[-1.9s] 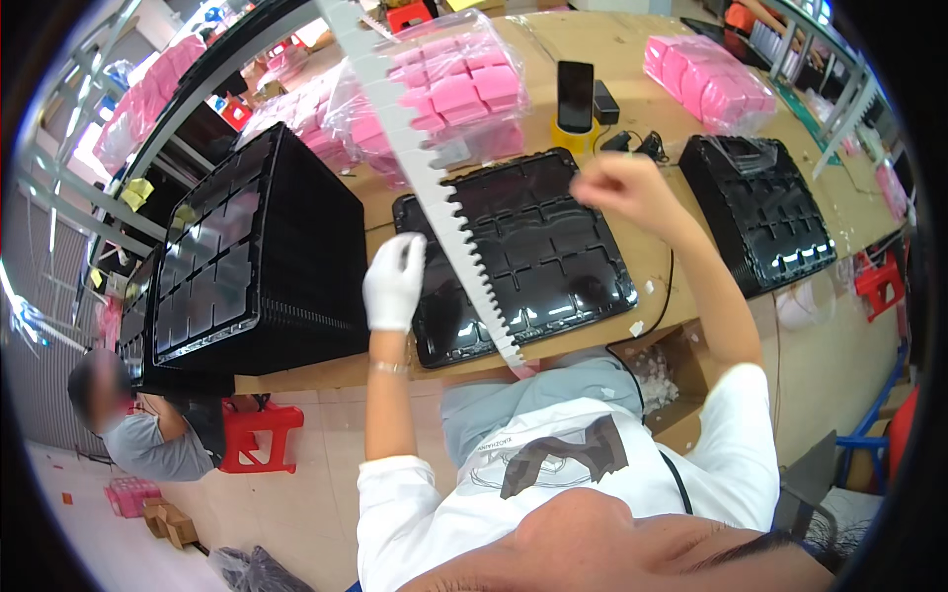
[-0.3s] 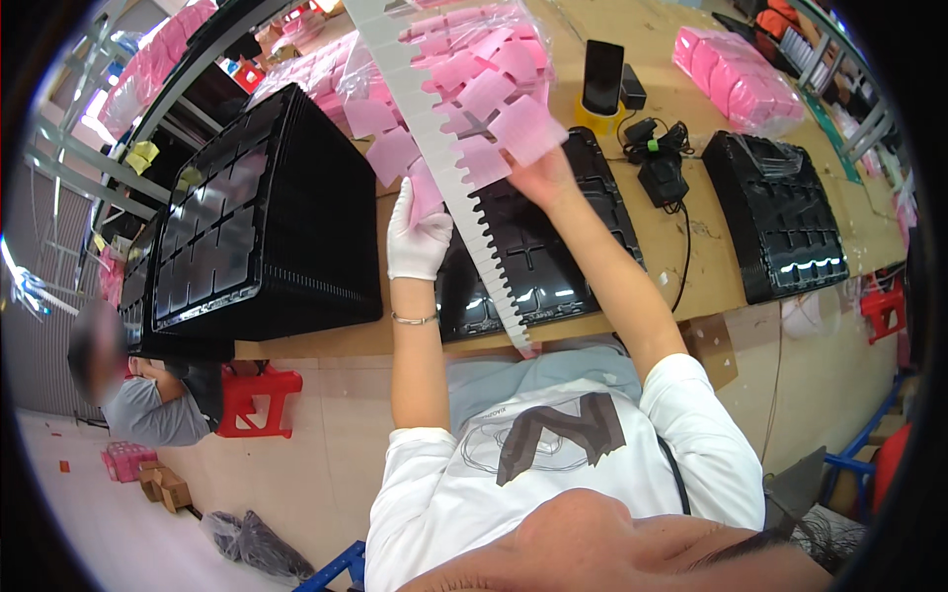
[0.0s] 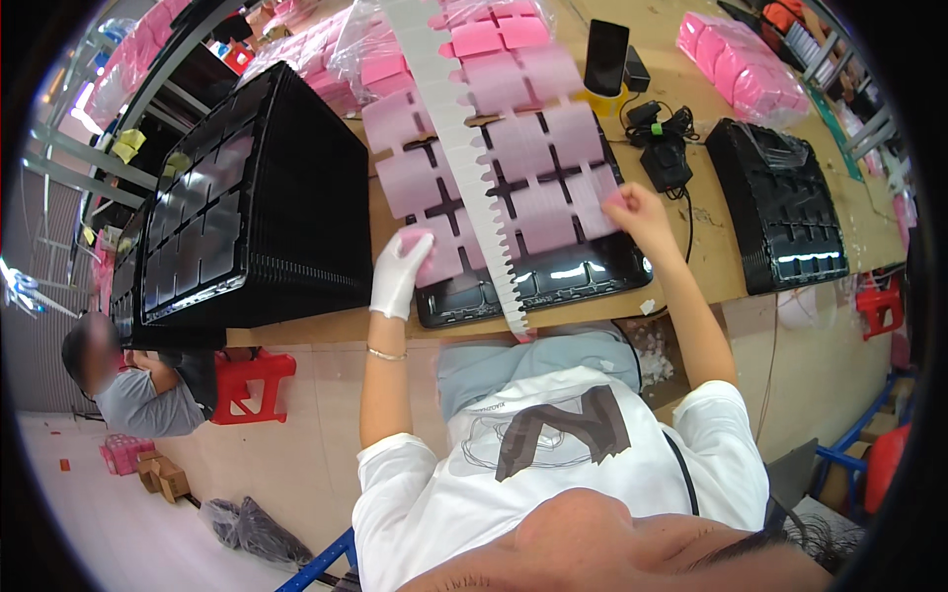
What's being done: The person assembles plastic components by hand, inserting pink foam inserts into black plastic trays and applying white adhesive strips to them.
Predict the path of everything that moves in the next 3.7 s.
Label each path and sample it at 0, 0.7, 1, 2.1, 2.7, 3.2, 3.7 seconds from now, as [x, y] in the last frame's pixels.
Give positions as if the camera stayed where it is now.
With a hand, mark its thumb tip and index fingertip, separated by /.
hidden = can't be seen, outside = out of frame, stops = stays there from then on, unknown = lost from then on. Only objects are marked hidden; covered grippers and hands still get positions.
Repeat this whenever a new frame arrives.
black plastic tray: [533, 237] [533, 237] [533, 237] [533, 237] [533, 237] [531, 224] [132, 278]
pink foam insert sheet: [496, 170] [517, 209] [520, 209] [520, 209] [520, 209] [522, 211] [131, 281]
left hand: [429, 241]/[429, 234] [448, 279]/[423, 256] [450, 226]/[410, 190] [470, 315]/[459, 289] [423, 301]/[415, 288] [412, 274]/[416, 270] [149, 498]/[122, 493]
right hand: [605, 208]/[608, 203] [615, 256]/[625, 236] [620, 181]/[633, 154] [622, 282]/[621, 257] [629, 257]/[641, 225] [638, 252]/[654, 222] [645, 255]/[656, 226]

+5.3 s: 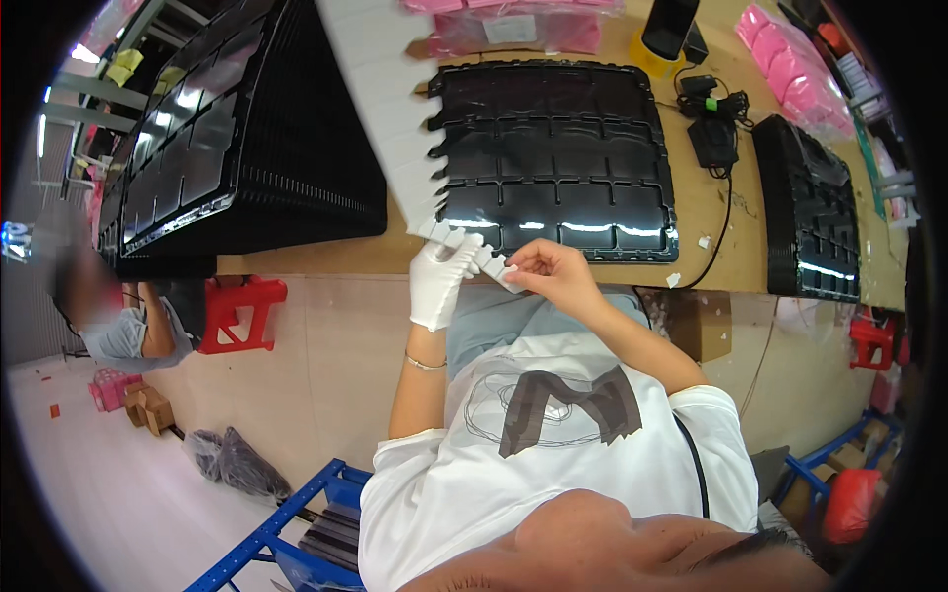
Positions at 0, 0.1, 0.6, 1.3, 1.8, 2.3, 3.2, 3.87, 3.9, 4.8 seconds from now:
long white notched adhesive strip: [407, 163] [450, 152] [432, 152] [441, 151] [517, 173] [554, 147] [527, 150] [612, 163] [607, 162] [342, 136]
small white adhesive tab: [508, 277] [500, 273] [460, 227] [461, 232] hidden hidden hidden hidden hidden hidden
small white adhesive tab: hidden hidden hidden hidden [444, 237] [464, 92] [463, 95] hidden hidden hidden
small white adhesive tab: hidden hidden hidden hidden hidden hidden hidden [515, 236] [521, 236] [644, 235]
left hand: [479, 243]/[477, 239] [467, 241]/[464, 240] [433, 233]/[431, 240] [440, 229]/[439, 237] [421, 225]/[424, 222] [437, 214]/[439, 208] [445, 210]/[447, 206] [494, 206]/[492, 200] [499, 208]/[498, 201] [531, 219]/[526, 210]
right hand: [510, 278]/[514, 276] [503, 275]/[508, 271] [465, 225]/[469, 218] [467, 232]/[472, 225] [450, 244]/[453, 242] [470, 87]/[473, 80] [468, 97]/[473, 90] [523, 232]/[525, 221] [533, 239]/[533, 229] [649, 231]/[657, 229]

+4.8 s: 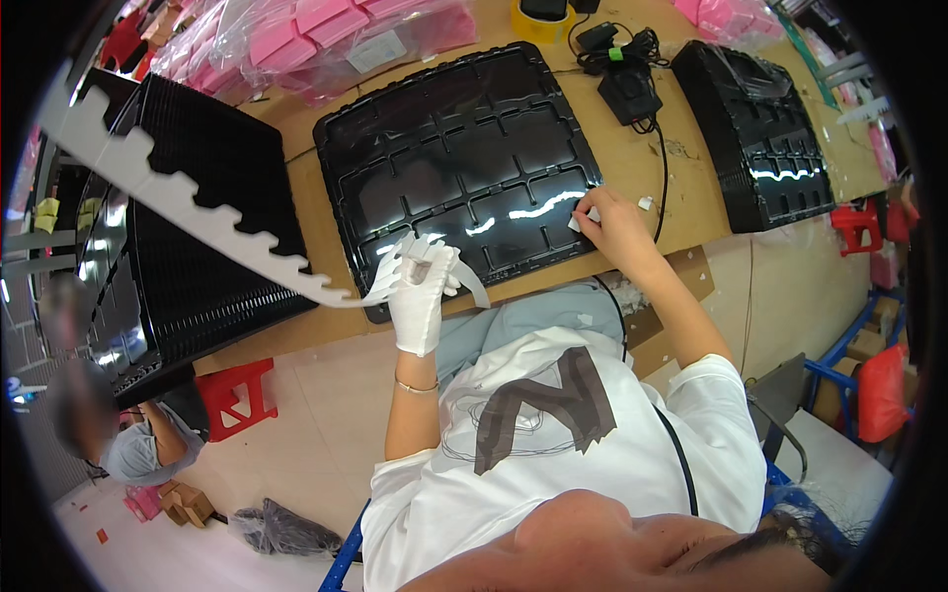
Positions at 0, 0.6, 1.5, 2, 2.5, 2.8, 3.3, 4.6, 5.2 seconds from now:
long white notched adhesive strip: [237, 244] [296, 207] [313, 188] [278, 190] [275, 188] [269, 179] [255, 213] [335, 117] [335, 117]
small white adhesive tab: hidden hidden [484, 259] [517, 70] [515, 70] [513, 70] [641, 309] hidden hidden
left hand: [446, 254]/[441, 244] [452, 257]/[445, 247] [458, 242]/[473, 242] [435, 245]/[441, 242] [436, 246]/[443, 241] [439, 249]/[443, 242] [453, 305]/[447, 302] [375, 330]/[376, 331] [358, 31]/[326, 12]
right hand: [580, 218]/[588, 213] [580, 219]/[587, 213] [492, 258]/[494, 251] [520, 67]/[522, 61] [515, 65]/[522, 63] [516, 63]/[521, 63] [638, 299]/[637, 293] outside outside

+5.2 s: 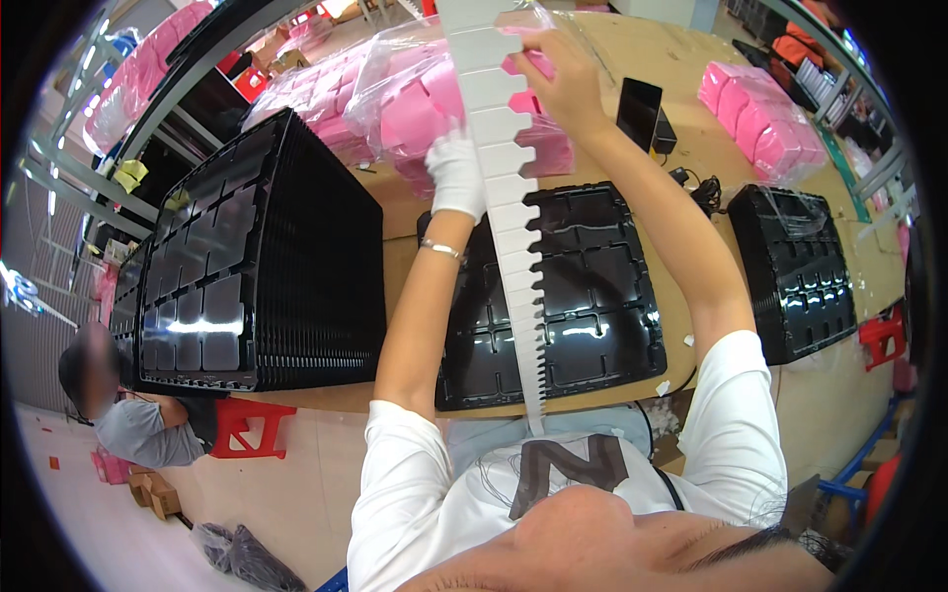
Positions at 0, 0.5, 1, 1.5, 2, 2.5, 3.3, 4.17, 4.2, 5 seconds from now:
pink foam insert sheet: [474, 92] [488, 132] [504, 164] [540, 277] [546, 296] stops
left hand: [489, 145]/[466, 119] [409, 151]/[434, 146] [439, 223]/[433, 208] [477, 363]/[451, 348] [475, 375]/[446, 353] [450, 332]/[393, 303] [478, 263]/[470, 236] [480, 400]/[476, 383] [482, 399]/[478, 381] [449, 375]/[433, 358]
right hand: [512, 60]/[520, 54] [582, 142]/[535, 160] [627, 164]/[616, 156] [630, 338]/[638, 331] [634, 340]/[649, 320] [663, 303]/[675, 286] [589, 234]/[594, 204] [636, 380]/[639, 356] [636, 378]/[639, 356] [489, 396]/[477, 382]

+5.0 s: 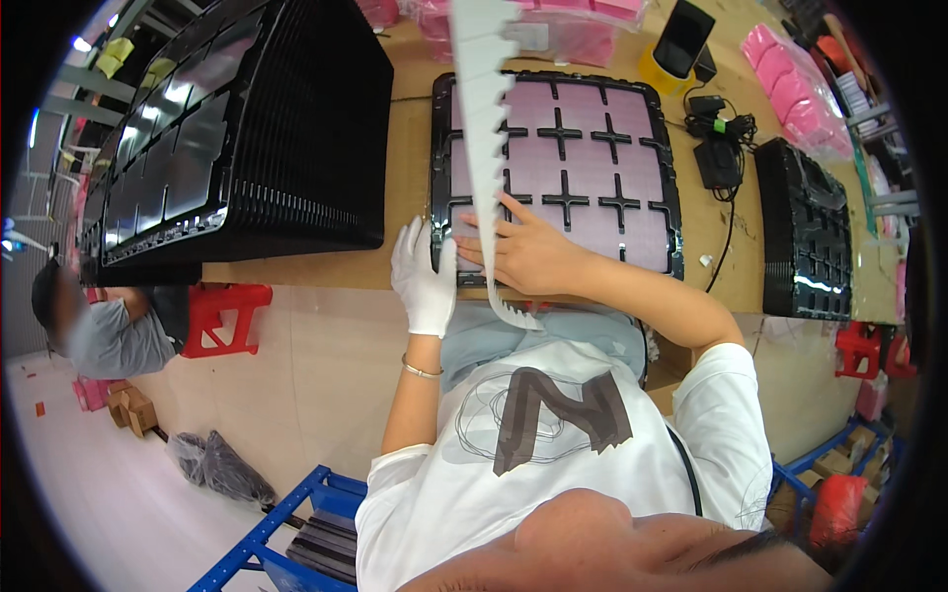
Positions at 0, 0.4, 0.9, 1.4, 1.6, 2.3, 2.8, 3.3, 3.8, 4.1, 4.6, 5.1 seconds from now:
long white notched adhesive strip: [484, 170] [576, 165] [677, 164] [663, 137] [636, 129] [446, 151] [388, 178] [325, 163] [404, 185] [420, 188] [411, 187] [385, 186]
black plastic tray: [555, 178] [547, 165] hidden [153, 127] [156, 109] [169, 147] stops
small white adhesive tab: hidden hidden hidden hidden hidden hidden [509, 293] [494, 260] [490, 252] [487, 254] [488, 256] [509, 241]
left hand: [445, 247]/[428, 227] [450, 232]/[441, 226] [158, 569]/[149, 581] [226, 141]/[172, 170] [254, 89]/[215, 127] [508, 245]/[512, 235] [481, 267]/[480, 264] [452, 261]/[436, 246] [467, 270]/[464, 265] [470, 266]/[470, 261] [471, 268]/[470, 261] [458, 260]/[456, 258]
right hand: [490, 274]/[478, 256] [631, 267]/[554, 361] [678, 389]/[640, 388] [660, 363]/[634, 372] [647, 342]/[622, 359] [549, 227]/[530, 226] [510, 296]/[515, 291] [504, 269]/[507, 259] [494, 254]/[498, 246] [493, 252]/[499, 245] [494, 253]/[502, 247] [502, 244]/[500, 233]

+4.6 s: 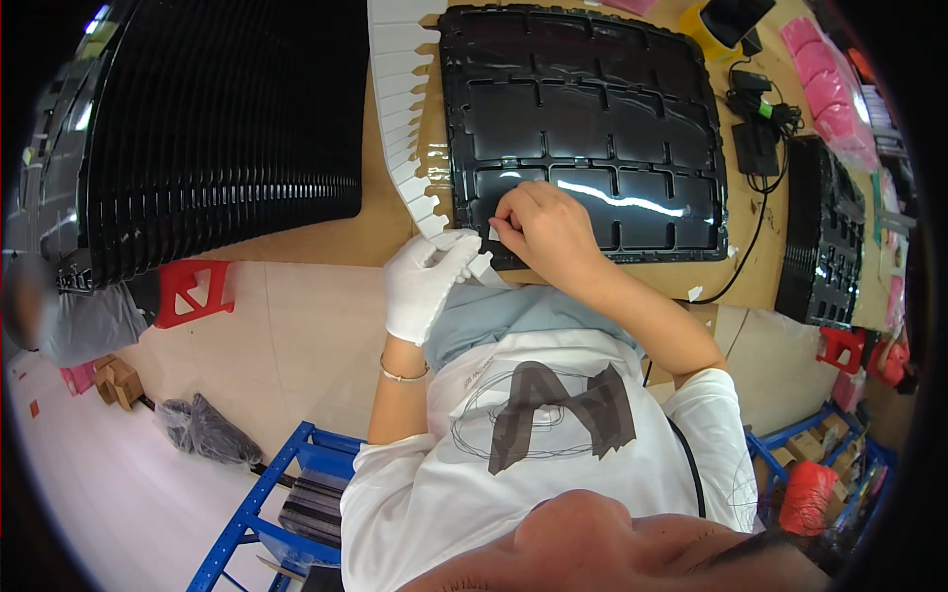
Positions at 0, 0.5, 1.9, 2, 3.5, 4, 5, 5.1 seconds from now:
long white notched adhesive strip: [397, 141] [362, 141] [415, 69] [416, 70] [541, 63] [528, 65] [525, 75] [523, 77]
small white adhesive tab: [493, 231] [527, 223] hidden hidden hidden hidden hidden hidden
small white adhesive tab: hidden hidden hidden hidden [585, 222] [698, 227] [692, 255] [693, 264]
left hand: [472, 246]/[470, 235] [458, 238]/[454, 233] [481, 198]/[473, 193] [480, 198]/[473, 192] [570, 194]/[564, 193] [572, 218]/[564, 217] [577, 232]/[568, 226] [577, 232]/[568, 227]
right hand: [502, 228]/[512, 222] [520, 227]/[515, 210] [478, 30]/[486, 23] [477, 30]/[486, 23] [590, 233]/[602, 228] [703, 232]/[710, 230] [699, 259]/[706, 257] [700, 265]/[706, 262]

